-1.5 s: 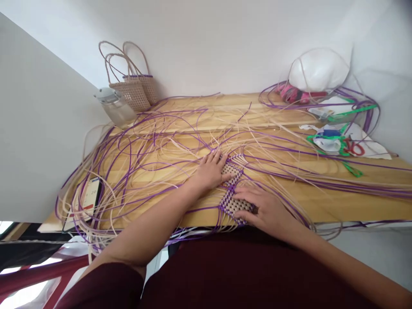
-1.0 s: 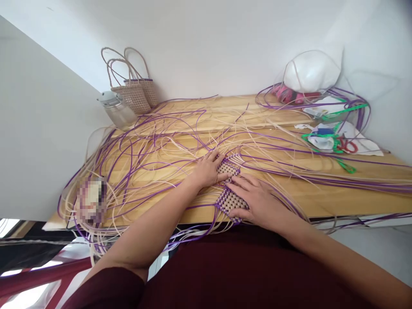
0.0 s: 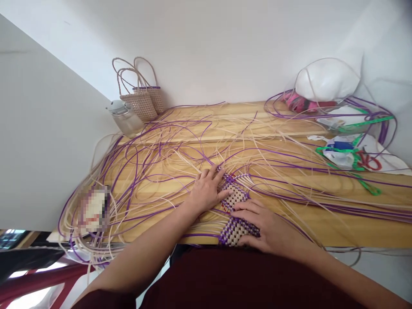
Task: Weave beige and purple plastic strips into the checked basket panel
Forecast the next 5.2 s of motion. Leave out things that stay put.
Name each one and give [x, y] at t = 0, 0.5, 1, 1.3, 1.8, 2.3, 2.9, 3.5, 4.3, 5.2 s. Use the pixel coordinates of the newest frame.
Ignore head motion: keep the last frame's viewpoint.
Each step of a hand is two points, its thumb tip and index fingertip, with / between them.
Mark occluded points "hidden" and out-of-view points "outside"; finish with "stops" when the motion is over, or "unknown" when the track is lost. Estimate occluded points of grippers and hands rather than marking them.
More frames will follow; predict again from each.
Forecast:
left hand: [230, 191]/[225, 170] [229, 187]/[221, 166] [228, 187]/[221, 169] [226, 186]/[221, 169] [211, 172]/[216, 162] [217, 177]/[218, 164] [218, 177]/[220, 165] [215, 174]/[219, 160] [215, 173]/[218, 163] [218, 170]/[220, 170]
right hand: [240, 242]/[232, 217] [243, 244]/[232, 217] [246, 245]/[234, 219] [252, 238]/[235, 219] [252, 243]/[236, 218] [251, 243]/[235, 219] [252, 241]/[238, 221] [238, 236]/[226, 198] unknown

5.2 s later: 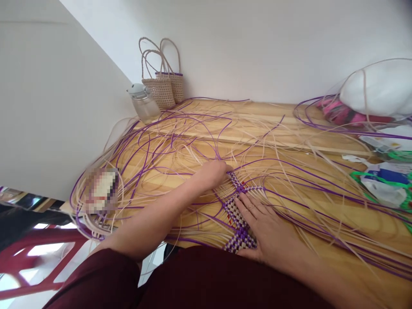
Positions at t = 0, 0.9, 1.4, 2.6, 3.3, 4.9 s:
beige and purple woven basket panel with trailing strips: [239, 215] [243, 206] [242, 225] [243, 245] [254, 211] [260, 209]
left hand: [229, 174]/[231, 175] [239, 177]/[234, 178] [237, 179]/[230, 178] [241, 194]/[230, 192] [242, 188]/[238, 198] [263, 176]/[259, 181]
right hand: [238, 251]/[236, 201] [240, 246]/[234, 201] [242, 225]/[232, 200] [246, 275]/[232, 222] [266, 207]/[264, 202] [258, 197]/[258, 193]

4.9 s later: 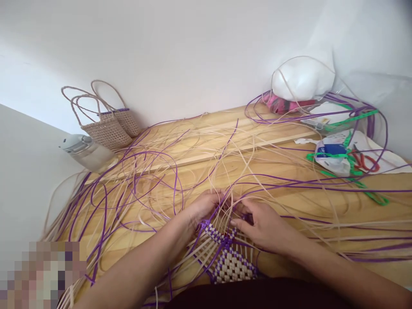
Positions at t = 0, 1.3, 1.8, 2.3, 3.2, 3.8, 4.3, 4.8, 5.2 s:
beige and purple woven basket panel with trailing strips: [227, 257] [221, 249] [221, 249] [221, 249] [226, 266] [227, 261] [225, 260] [219, 249] [224, 262]
left hand: [233, 195]/[232, 199] [217, 81]/[215, 93] [179, 140]/[180, 149] [167, 96]/[164, 84] [220, 225]/[211, 210] [224, 233]/[224, 237] [229, 238]/[226, 237] [227, 231]/[224, 234] [228, 246]/[219, 242]
right hand: [235, 220]/[235, 213] [256, 117]/[226, 141] unknown

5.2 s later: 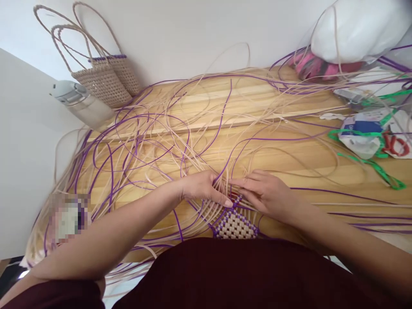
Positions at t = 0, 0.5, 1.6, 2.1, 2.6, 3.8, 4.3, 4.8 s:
beige and purple woven basket panel with trailing strips: [234, 219] [233, 220] [230, 218] [233, 217] [233, 214] [225, 219] [227, 223] [229, 228]
left hand: [234, 208]/[224, 204] [236, 202]/[237, 202] [225, 194]/[225, 193] [218, 189]/[211, 192] [231, 197]/[230, 202] [238, 203]/[236, 199] [237, 202]/[235, 200] [241, 205]/[238, 201]
right hand: [241, 192]/[228, 185] [243, 188]/[249, 191] [251, 192]/[250, 196] [248, 191]/[250, 197] [246, 187]/[252, 196] [242, 205]/[240, 190] [240, 201]/[235, 197] [229, 195]/[225, 196]

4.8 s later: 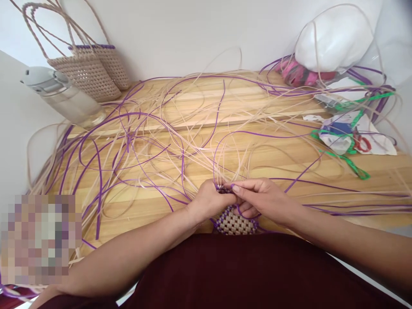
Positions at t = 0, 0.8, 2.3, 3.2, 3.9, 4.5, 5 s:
right hand: [229, 189]/[223, 190] [236, 181]/[231, 183] [247, 184]/[241, 186] [249, 191]/[250, 195] [242, 196]/[243, 202] [244, 204]/[246, 209] [248, 208]/[251, 214]

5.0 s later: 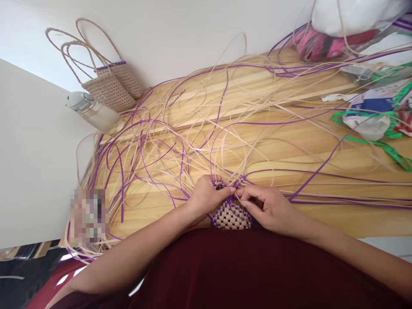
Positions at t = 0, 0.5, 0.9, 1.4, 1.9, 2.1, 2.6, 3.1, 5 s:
right hand: [244, 203]/[247, 208] [245, 204]/[245, 211] [244, 206]/[238, 205] [237, 192]/[241, 196] [243, 182]/[239, 185] [245, 185]/[246, 188] [244, 190]/[248, 192] [242, 211]/[244, 217] unknown

